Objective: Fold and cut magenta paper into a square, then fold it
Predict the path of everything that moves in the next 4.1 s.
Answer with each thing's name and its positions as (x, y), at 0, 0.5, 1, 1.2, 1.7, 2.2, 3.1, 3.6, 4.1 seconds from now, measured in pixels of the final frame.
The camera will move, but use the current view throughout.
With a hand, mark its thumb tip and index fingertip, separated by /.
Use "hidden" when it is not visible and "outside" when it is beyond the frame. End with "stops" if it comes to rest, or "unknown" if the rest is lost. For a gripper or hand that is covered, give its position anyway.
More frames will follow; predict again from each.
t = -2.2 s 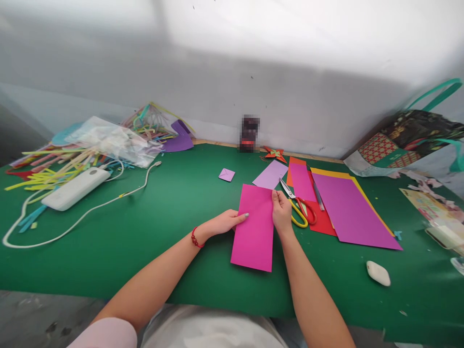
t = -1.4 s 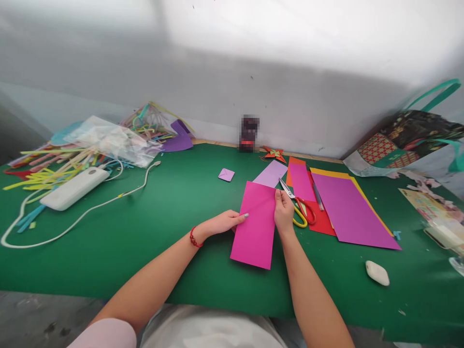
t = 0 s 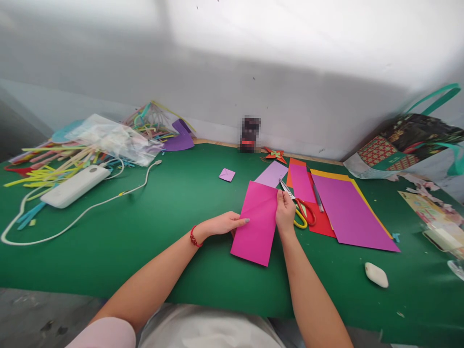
creased magenta paper sheet: (257, 221) (257, 220) (258, 221) (258, 221) (254, 238) (256, 241) (258, 250) (255, 253) (253, 256)
left hand: (252, 221)/(239, 233) (252, 223)/(243, 237) (250, 215)/(239, 235) (250, 214)/(241, 233) (248, 206)/(240, 221) (246, 204)/(235, 216) (239, 209)/(246, 208) (240, 210)/(242, 212) (240, 210)/(244, 212)
right hand: (280, 190)/(279, 203) (282, 190)/(279, 203) (283, 190)/(280, 202) (283, 190)/(280, 202) (260, 196)/(264, 207) (261, 196)/(265, 208) (251, 203)/(257, 213) (247, 205)/(253, 216) (246, 206)/(244, 217)

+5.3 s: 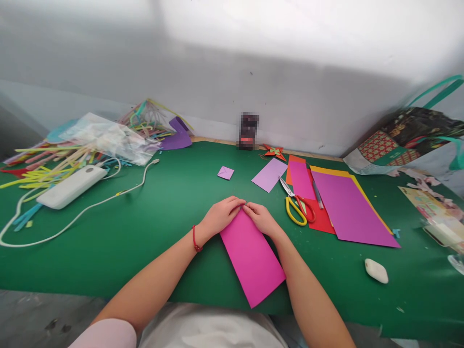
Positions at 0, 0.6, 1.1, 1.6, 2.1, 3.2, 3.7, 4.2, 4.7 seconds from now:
creased magenta paper sheet: (250, 252) (250, 252) (249, 254) (249, 250) (249, 249) (254, 240) stops
left hand: (239, 208)/(246, 205) (238, 206)/(246, 203) (239, 207)/(244, 206) (239, 204)/(242, 205) (238, 203)/(237, 212) (239, 199)/(236, 208) (240, 198)/(232, 209) (240, 198)/(243, 207) (244, 205)/(241, 214)
right hand: (243, 206)/(248, 215) (244, 206)/(248, 215) (242, 208)/(247, 217) (244, 204)/(247, 214) (244, 204)/(248, 214) (259, 196)/(262, 207) (261, 194)/(264, 206) stops

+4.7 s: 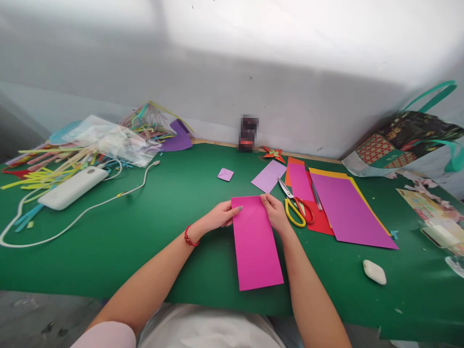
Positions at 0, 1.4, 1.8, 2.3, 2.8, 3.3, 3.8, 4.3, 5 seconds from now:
creased magenta paper sheet: (254, 240) (251, 235) (252, 231) (253, 228) (254, 227) (256, 223) (257, 223) (257, 221) (257, 217)
left hand: (244, 206)/(241, 215) (246, 210)/(236, 221) (246, 212)/(236, 223) (249, 216)/(237, 227) (250, 217)/(237, 234) (250, 217)/(239, 233) (250, 220)/(236, 232) (250, 220)/(236, 231) (250, 218)/(239, 228)
right hand: (261, 195)/(263, 206) (264, 193)/(264, 204) (269, 191)/(267, 202) (273, 191)/(271, 201) (277, 189)/(275, 202) (281, 188)/(279, 201) (281, 188)/(278, 201) (284, 188)/(281, 202) (288, 189)/(284, 202)

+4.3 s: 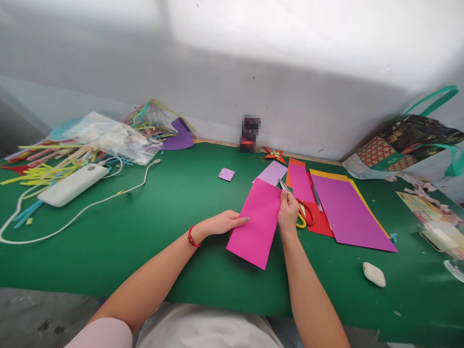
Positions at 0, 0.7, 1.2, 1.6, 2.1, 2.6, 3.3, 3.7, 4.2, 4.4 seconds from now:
creased magenta paper sheet: (257, 221) (258, 218) (260, 213) (264, 211) (267, 210) (270, 208) (261, 216) (243, 181) (248, 184) (249, 185)
left hand: (251, 220)/(236, 231) (251, 218)/(239, 228) (252, 217)/(245, 229) (249, 218)/(241, 226) (251, 220)/(243, 227) (249, 221)/(246, 228) (241, 213)/(255, 206) (234, 192)/(238, 195) (240, 196)/(241, 201) (240, 197)/(239, 196)
right hand: (285, 189)/(281, 202) (289, 190)/(284, 203) (291, 189)/(285, 201) (294, 189)/(289, 201) (299, 189)/(293, 201) (303, 188)/(296, 201) (288, 189)/(286, 202) (278, 187)/(267, 193) (272, 190)/(272, 192) (272, 190)/(273, 193)

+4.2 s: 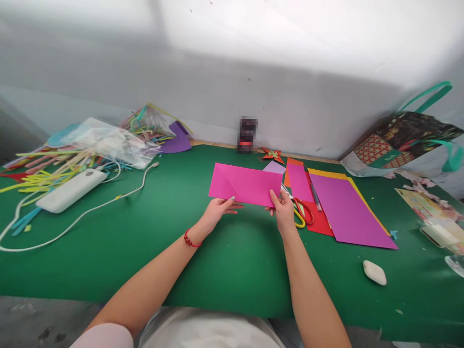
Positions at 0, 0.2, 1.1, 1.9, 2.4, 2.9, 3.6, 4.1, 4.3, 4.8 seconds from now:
creased magenta paper sheet: (246, 185) (247, 186) (248, 186) (247, 191) (245, 194) (249, 190) (214, 168) (237, 174) (258, 187) (261, 187)
left hand: (238, 197)/(239, 203) (238, 198)/(237, 198) (231, 193)/(233, 192) (223, 188)/(224, 185) (222, 186)/(223, 185) (228, 190)/(227, 192) (204, 183)/(205, 179) (219, 186)/(221, 185) (234, 195)/(236, 194) (243, 206)/(243, 204)
right hand: (270, 191)/(270, 193) (270, 191)/(271, 193) (273, 191)/(276, 195) (273, 193)/(272, 194) (271, 194)/(270, 196) (273, 191)/(275, 195) (267, 198)/(266, 197) (266, 193)/(258, 191) (260, 196)/(253, 195) (259, 198)/(257, 201)

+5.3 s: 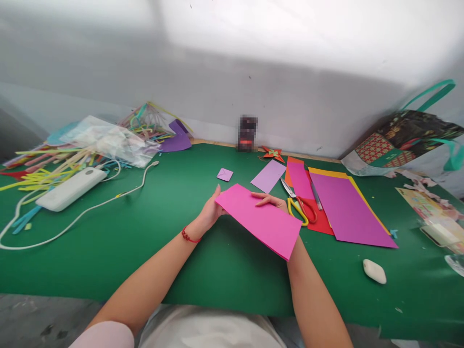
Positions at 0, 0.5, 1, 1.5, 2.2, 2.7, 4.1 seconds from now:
creased magenta paper sheet: (260, 217) (260, 213) (262, 212) (253, 188) (257, 199) (248, 202) (264, 193)
left hand: (223, 185)/(238, 193) (224, 187)/(238, 190) (237, 201)/(240, 193) (228, 192)/(229, 197) (233, 201)/(236, 201) (228, 195)/(228, 187) (243, 209)/(246, 196)
right hand: (260, 209)/(257, 207) (260, 209)/(256, 203) (269, 204)/(257, 196) (269, 197)/(258, 186) (263, 198)/(265, 195) (265, 205)/(264, 196) (264, 202)/(262, 185)

